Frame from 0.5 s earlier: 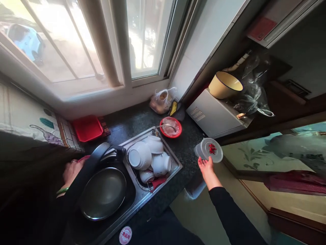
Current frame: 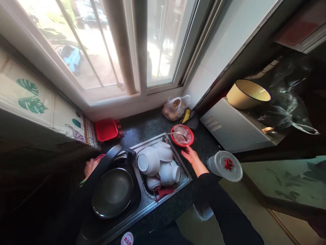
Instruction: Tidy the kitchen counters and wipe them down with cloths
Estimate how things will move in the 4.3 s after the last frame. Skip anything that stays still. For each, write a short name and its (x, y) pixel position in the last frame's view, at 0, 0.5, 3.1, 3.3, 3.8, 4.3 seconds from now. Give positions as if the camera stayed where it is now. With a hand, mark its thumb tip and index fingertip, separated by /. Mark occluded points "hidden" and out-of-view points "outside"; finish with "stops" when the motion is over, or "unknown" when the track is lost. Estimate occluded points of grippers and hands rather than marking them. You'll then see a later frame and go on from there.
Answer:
round red plastic colander: (182, 135) (185, 164) (119, 212) (121, 214) (111, 220) (88, 216)
round metal sink strainer: hidden hidden (129, 220) (127, 230) (147, 215) (151, 219)
crumpled clear plastic wrap: (182, 135) (183, 163) hidden hidden hidden hidden
right hand: (186, 147)/(187, 148) (193, 172)/(194, 173) unknown

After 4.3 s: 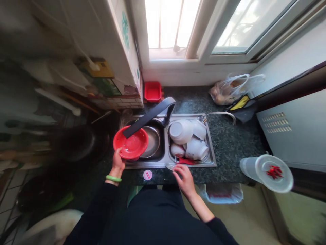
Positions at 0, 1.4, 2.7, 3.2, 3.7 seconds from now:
pink cloth: hidden hidden (246, 192) (251, 196) (250, 197)
round red plastic colander: (131, 142) (143, 155) (237, 196) (268, 208) (263, 203)
round metal sink strainer: (172, 167) hidden (142, 174) stops
left hand: (122, 148)/(123, 146) (130, 157)/(134, 155) (231, 186)/(231, 175) (264, 213)/(265, 197) (262, 211)/(254, 191)

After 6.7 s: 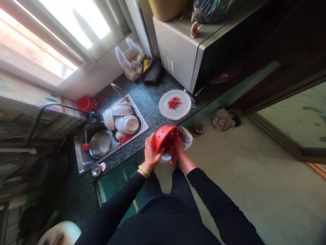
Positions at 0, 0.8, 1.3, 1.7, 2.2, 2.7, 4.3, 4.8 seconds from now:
pink cloth: (173, 152) (172, 139) (159, 139) (175, 138) (171, 136) (165, 165) hidden (105, 100)
round red plastic colander: (166, 140) (163, 139) (164, 140) (152, 139) (160, 147) (161, 140) hidden (86, 97)
left hand: (162, 148)/(152, 133) (157, 139)/(149, 128) (154, 141)/(151, 134) (144, 139)/(140, 133) (162, 155)/(164, 151) (160, 149)/(158, 145) (65, 143)/(63, 144) (80, 114)/(80, 115)
right hand: (171, 136)/(169, 136) (172, 136)/(173, 133) (155, 139)/(155, 131) (174, 140)/(170, 137) (169, 145)/(166, 137) (169, 146)/(168, 149) unknown

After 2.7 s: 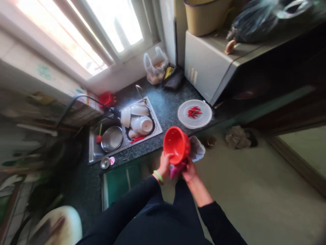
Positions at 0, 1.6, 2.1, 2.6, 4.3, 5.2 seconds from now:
pink cloth: (176, 171) hidden (126, 97) (126, 100) (114, 130) (105, 95)
round red plastic colander: (176, 145) hidden (115, 93) (115, 96) (105, 100) (105, 100)
round metal sink strainer: (105, 163) (105, 163) hidden hidden (105, 164) (97, 91)
left hand: (173, 154)/(171, 150) (86, 130)/(84, 131) (102, 107)/(101, 108) (98, 105)/(95, 105) (108, 171)/(108, 159) (102, 98)/(95, 86)

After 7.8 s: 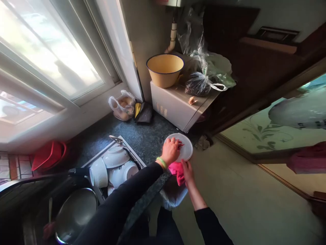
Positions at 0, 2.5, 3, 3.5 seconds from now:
pink cloth: (177, 171) hidden (69, 163) (84, 155)
clear plastic container with round lid: (180, 148) hidden (61, 142) (73, 142)
left hand: (177, 150)/(179, 141) (47, 157)/(45, 155) (43, 170)/(43, 173) (43, 174)/(42, 175)

